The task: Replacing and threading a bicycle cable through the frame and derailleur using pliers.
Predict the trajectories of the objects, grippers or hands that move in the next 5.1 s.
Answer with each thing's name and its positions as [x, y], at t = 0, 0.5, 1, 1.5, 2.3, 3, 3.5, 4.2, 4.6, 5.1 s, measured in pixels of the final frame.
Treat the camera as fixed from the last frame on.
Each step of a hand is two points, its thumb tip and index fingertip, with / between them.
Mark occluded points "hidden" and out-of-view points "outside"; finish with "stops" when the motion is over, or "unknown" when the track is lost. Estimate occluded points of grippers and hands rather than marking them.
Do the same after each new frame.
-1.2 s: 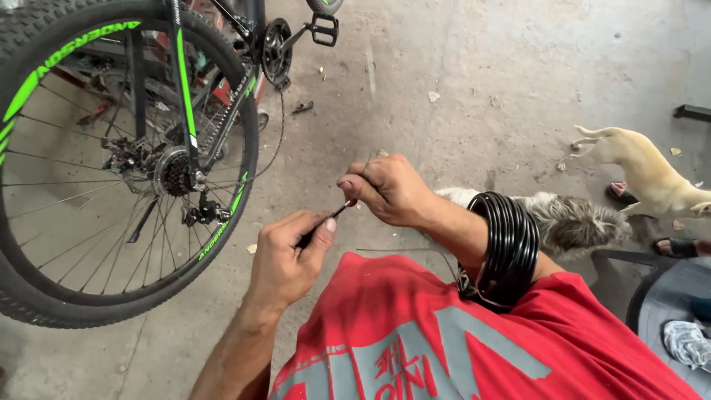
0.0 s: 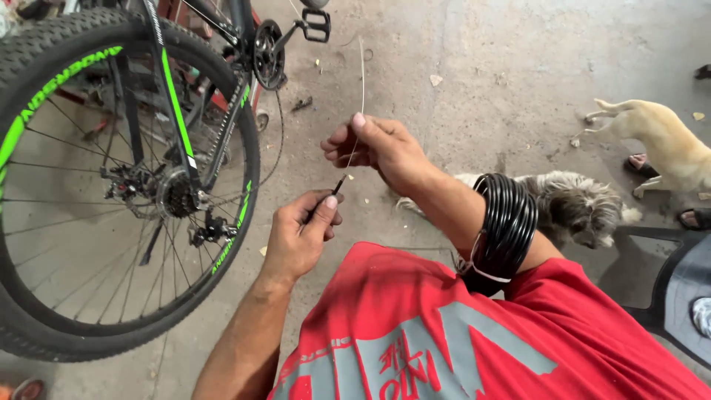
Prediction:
thin steel bicycle cable: [358, 136] [258, 159] [217, 172] [210, 99] [394, 159] [281, 101] [242, 98] [185, 94] stops
short black cable housing: [337, 189] [224, 202] [187, 210] [242, 191] outside [267, 35] outside outside outside outside
left hand: [331, 200]/[341, 203] [251, 197]/[261, 202] [215, 197]/[225, 206] [224, 141]/[236, 141] outside [273, 8]/[273, 3] [213, 170]/[234, 181] [206, 186]/[227, 195] [210, 187]/[229, 198] [215, 178]/[235, 193]
right hand: [358, 117]/[334, 137] [242, 161]/[236, 169] [192, 171]/[188, 179] [282, 247]/[277, 237] [506, 290]/[504, 303] [256, 56]/[264, 55] outside outside outside outside

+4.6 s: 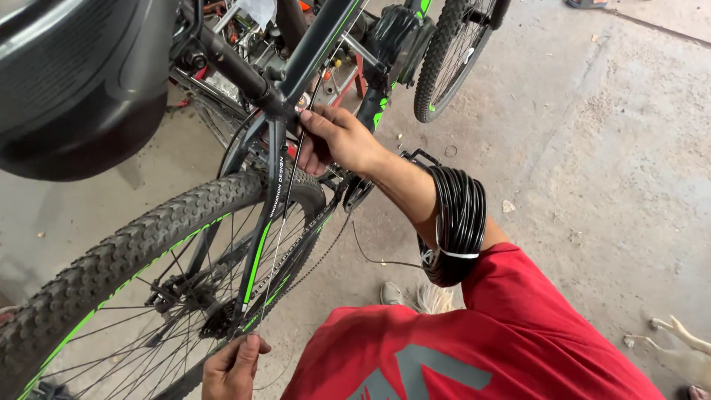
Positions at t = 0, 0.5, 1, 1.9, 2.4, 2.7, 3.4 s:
thin steel bicycle cable: [276, 256] [279, 261] [291, 264] [280, 258] [282, 266] [284, 270] [272, 266]
left hand: [254, 338]/[267, 351] [263, 338]/[276, 357] [289, 317]/[301, 333] [272, 300]/[281, 315] [277, 299]/[287, 313] [280, 299]/[288, 313] [259, 296]/[271, 310]
right hand: [302, 113]/[304, 133] [304, 109]/[302, 121] [289, 204]/[301, 204] [292, 183]/[296, 191] [285, 220]/[286, 222] [287, 224]/[286, 252] [294, 259]/[289, 235]

